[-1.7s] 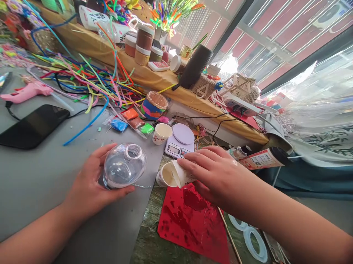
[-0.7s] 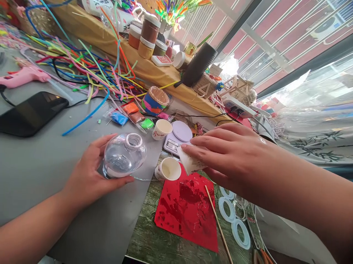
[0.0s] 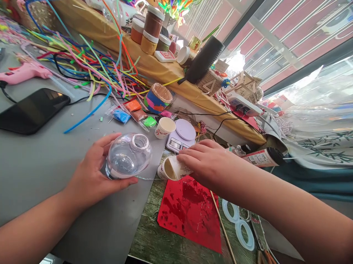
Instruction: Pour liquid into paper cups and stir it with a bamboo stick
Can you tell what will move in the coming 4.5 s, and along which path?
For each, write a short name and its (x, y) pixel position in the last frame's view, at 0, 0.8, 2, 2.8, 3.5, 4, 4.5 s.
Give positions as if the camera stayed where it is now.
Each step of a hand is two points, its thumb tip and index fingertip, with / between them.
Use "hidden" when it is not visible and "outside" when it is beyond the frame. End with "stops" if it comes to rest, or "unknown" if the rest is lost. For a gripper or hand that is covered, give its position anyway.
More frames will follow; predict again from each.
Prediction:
clear plastic bottle: (129, 155) (129, 157) (129, 157) (132, 161) (154, 175) (167, 183) (171, 183)
white paper cup: (178, 168) (177, 168) (183, 167) (192, 170) (188, 187) (190, 192) (190, 193)
left hand: (136, 175)/(123, 138) (136, 177)/(123, 136) (136, 178)/(122, 136) (138, 180)/(126, 142) (151, 187)/(161, 156) (155, 186)/(179, 165) (156, 183)/(183, 165)
right hand: (191, 168)/(180, 164) (190, 170)/(179, 167) (194, 169)/(179, 159) (194, 179)/(191, 158) (185, 202)/(194, 174) (185, 206)/(194, 181) (185, 207)/(194, 182)

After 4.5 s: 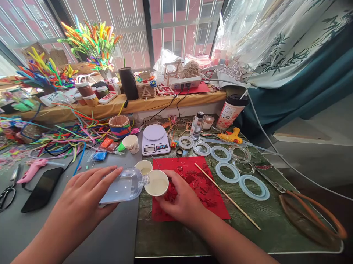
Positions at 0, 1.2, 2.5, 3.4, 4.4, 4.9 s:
clear plastic bottle: (123, 186) (123, 186) (123, 187) (120, 187) (109, 175) (109, 175)
white paper cup: (157, 184) (157, 185) (156, 186) (156, 187) (162, 161) (147, 167)
left hand: (115, 192)/(122, 170) (116, 194)/(121, 170) (114, 193)/(120, 171) (113, 193)/(119, 170) (116, 184)/(102, 168) (116, 182)/(102, 166)
right hand: (158, 197)/(156, 174) (158, 198)/(156, 174) (157, 199)/(155, 175) (155, 200)/(154, 176) (165, 173)/(160, 153) (156, 166)/(137, 163)

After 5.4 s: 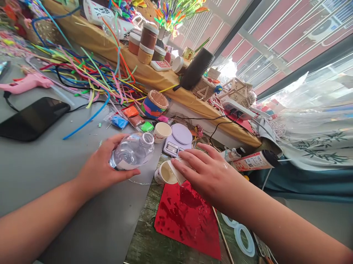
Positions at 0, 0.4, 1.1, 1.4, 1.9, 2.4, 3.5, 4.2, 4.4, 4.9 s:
white paper cup: (178, 170) (178, 172) (178, 171) (184, 166) (193, 163) (177, 172) stops
left hand: (138, 164)/(128, 137) (137, 168)/(130, 138) (138, 168)/(131, 139) (137, 170)/(130, 139) (137, 169)/(131, 139) (138, 169)/(132, 140) stops
right hand: (191, 178)/(170, 165) (188, 175)/(171, 165) (187, 174)/(171, 166) (198, 168)/(176, 160) (208, 166)/(183, 157) (184, 171)/(174, 168) (184, 170)/(174, 170) (187, 172)/(173, 167) (189, 174)/(175, 166) (189, 175)/(173, 165)

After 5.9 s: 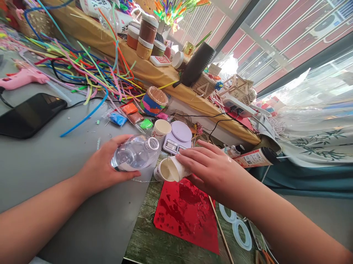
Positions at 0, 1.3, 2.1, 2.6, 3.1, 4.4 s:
clear plastic bottle: (136, 153) (149, 185) (159, 188) (161, 188) (163, 188) (164, 189)
white paper cup: (178, 168) (185, 194) stops
left hand: (137, 168)/(131, 137) (143, 195)/(159, 163) (147, 192)/(171, 170) (151, 193)/(171, 170) (151, 192)/(173, 170) (153, 191)/(175, 170)
right hand: (188, 172)/(175, 160) (181, 205)/(189, 182) (181, 208)/(189, 184) (178, 208)/(185, 184) stops

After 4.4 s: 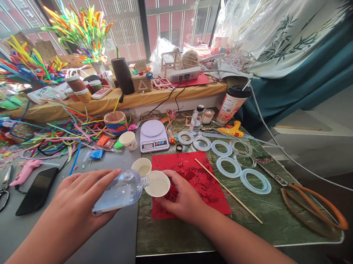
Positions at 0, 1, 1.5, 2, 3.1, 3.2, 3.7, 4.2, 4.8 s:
clear plastic bottle: (120, 191) (121, 190) (111, 176) (105, 166) (108, 168) stops
white paper cup: (157, 185) (159, 184) (160, 182) (155, 162) (136, 167) (136, 167) (136, 167) (131, 166) (129, 163)
left hand: (114, 198)/(121, 174) (123, 202)/(118, 171) unknown
right hand: (156, 198)/(154, 175) (154, 198)/(155, 173) (157, 195)/(158, 170) (164, 165)/(149, 152) (146, 165)/(128, 165) (145, 166)/(128, 166) (147, 165)/(127, 166) (140, 162)/(124, 165) (139, 160)/(121, 163)

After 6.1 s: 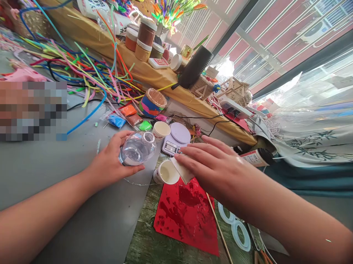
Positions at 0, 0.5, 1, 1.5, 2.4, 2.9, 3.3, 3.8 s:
white paper cup: (184, 168) (173, 172) (173, 172) (174, 171) (176, 174) stops
right hand: (195, 172)/(175, 159) (185, 173)/(169, 167) (184, 171)/(175, 173) (184, 171)/(178, 177) stops

